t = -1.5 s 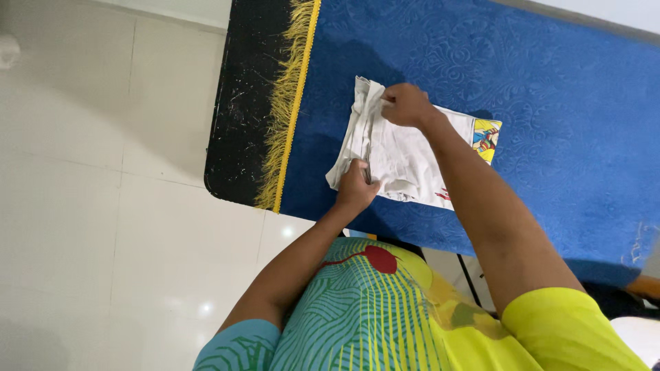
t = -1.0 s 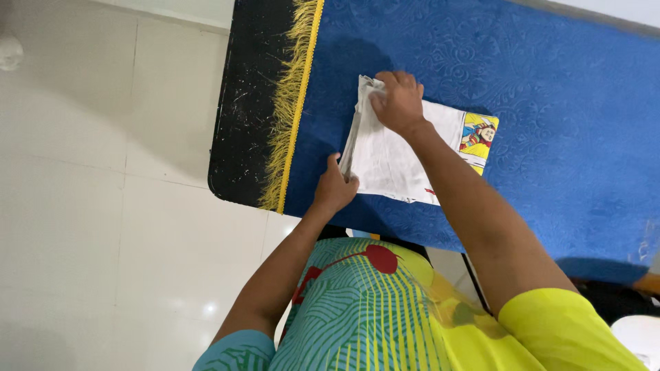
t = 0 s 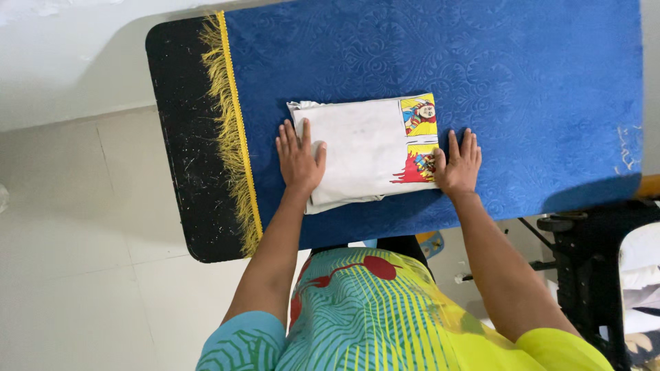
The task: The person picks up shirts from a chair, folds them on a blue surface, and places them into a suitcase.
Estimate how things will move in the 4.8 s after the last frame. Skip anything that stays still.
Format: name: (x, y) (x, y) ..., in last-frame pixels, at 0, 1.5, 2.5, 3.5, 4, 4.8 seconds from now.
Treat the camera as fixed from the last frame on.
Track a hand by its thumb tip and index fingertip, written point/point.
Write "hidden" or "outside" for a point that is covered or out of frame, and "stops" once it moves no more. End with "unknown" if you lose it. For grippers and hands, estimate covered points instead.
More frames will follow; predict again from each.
white T-shirt with cartoon print: (363, 151) (398, 82) (392, 92) (398, 91) (394, 86) (398, 84)
left hand: (324, 145)/(304, 118) (357, 30)/outside (355, 163)/(351, 167) (368, 163)/(372, 152) (355, 141)/(348, 143) (363, 156)/(369, 137)
right hand: (437, 151)/(452, 132) (427, 152)/(421, 147) (442, 151)/(439, 157) (435, 158)/(428, 143) (434, 133)/(443, 147) (443, 150)/(435, 131)

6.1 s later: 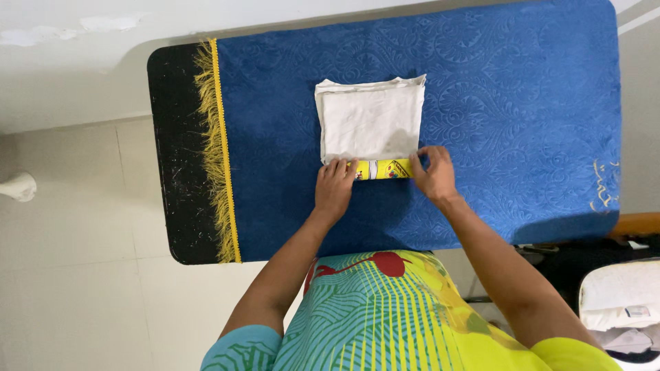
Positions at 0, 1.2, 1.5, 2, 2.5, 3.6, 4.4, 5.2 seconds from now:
white T-shirt with cartoon print: (371, 132) (374, 150) (375, 147) (374, 154) (369, 177) (442, 227) outside outside
left hand: (348, 179)/(355, 158) (338, 158)/(331, 148) (357, 170)/(367, 152) (360, 179)/(360, 168) (345, 173)/(321, 165) (442, 220)/(439, 205) (649, 344)/(630, 309) outside
right hand: (411, 158)/(418, 159) (409, 154)/(415, 161) (410, 152)/(423, 160) (398, 174)/(387, 156) (390, 190)/(382, 181) (413, 257)/(452, 226) outside outside

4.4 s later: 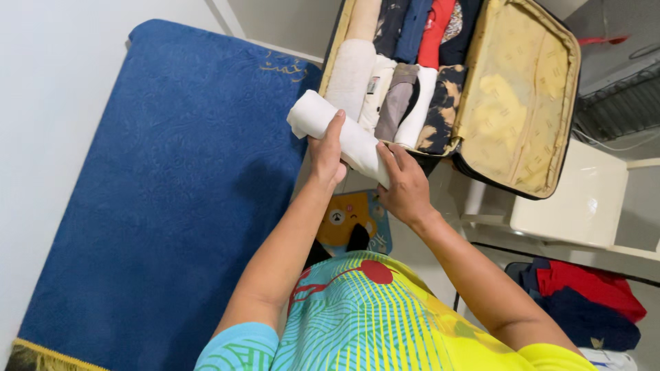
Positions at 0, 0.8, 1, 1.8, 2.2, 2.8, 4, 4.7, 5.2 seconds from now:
white T-shirt with cartoon print: (344, 137) (377, 57) (375, 45) outside outside outside outside (377, 3) (377, 3)
left hand: (340, 114)/(330, 108) (381, 16)/(387, 27) outside/(389, 10) outside outside outside (382, 30)/outside (426, 134)/(430, 111) (519, 282)/(527, 279)
right hand: (381, 186)/(380, 144) (390, 85)/(382, 76) (381, 79)/(385, 65) (368, 15)/(382, 5) (359, 16)/outside (349, 25)/(367, 8) (448, 102)/(483, 88) (479, 266)/(497, 262) (498, 342)/(510, 343)

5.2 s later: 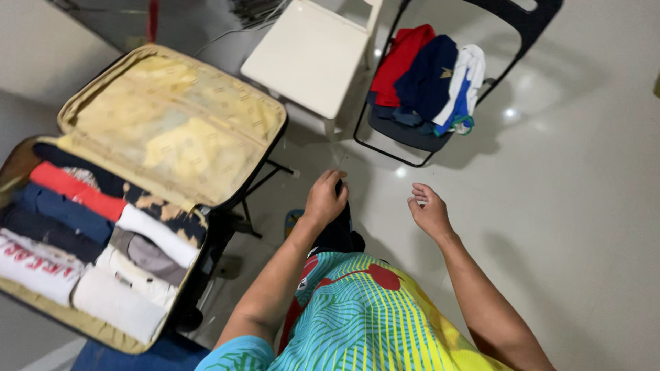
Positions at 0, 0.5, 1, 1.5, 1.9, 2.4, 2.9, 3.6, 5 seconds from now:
navy T-shirt with gold emblem: (427, 77) (427, 77) (425, 79) (426, 57) (410, 74) (364, 155) (320, 254) (274, 368) outside
left hand: (344, 184)/(344, 174) (403, 109)/(404, 105) (386, 90)/(385, 89) (416, 87)/(418, 57) (397, 57)/(400, 60) (347, 159)/(351, 148) (327, 265)/(290, 260) outside outside
right hand: (410, 199)/(414, 185) (431, 125)/(437, 122) (424, 100)/(436, 100) (432, 82)/(435, 80) (419, 86)/(423, 51) (379, 162)/(368, 141) (309, 224)/(302, 231) (260, 283)/(256, 283) outside

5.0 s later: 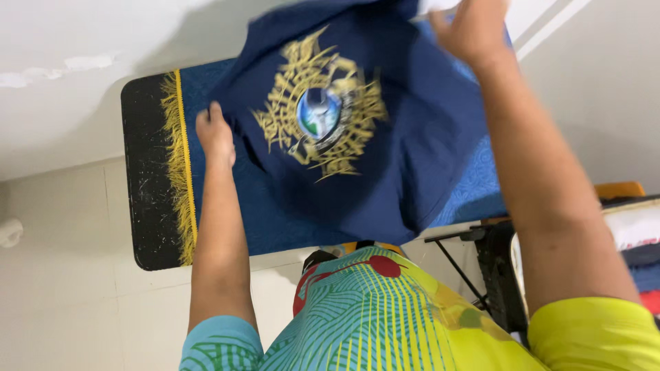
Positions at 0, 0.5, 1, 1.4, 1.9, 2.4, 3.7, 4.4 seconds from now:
navy T-shirt with gold emblem: (351, 122) (347, 140) (343, 141) (323, 122) (307, 94) (310, 1) (338, 126) (333, 121)
left hand: (221, 106)/(223, 110) (252, 159)/(238, 165) (242, 149)/(239, 162) (194, 122)/(204, 120) (110, 56)/(124, 49) unknown
right hand: (431, 35)/(447, 13) (414, 191)/(448, 180) (403, 207)/(423, 206) (494, 131)/(489, 124) (534, 11)/(530, 6) outside (446, 187)/(455, 183) (450, 164)/(454, 169)

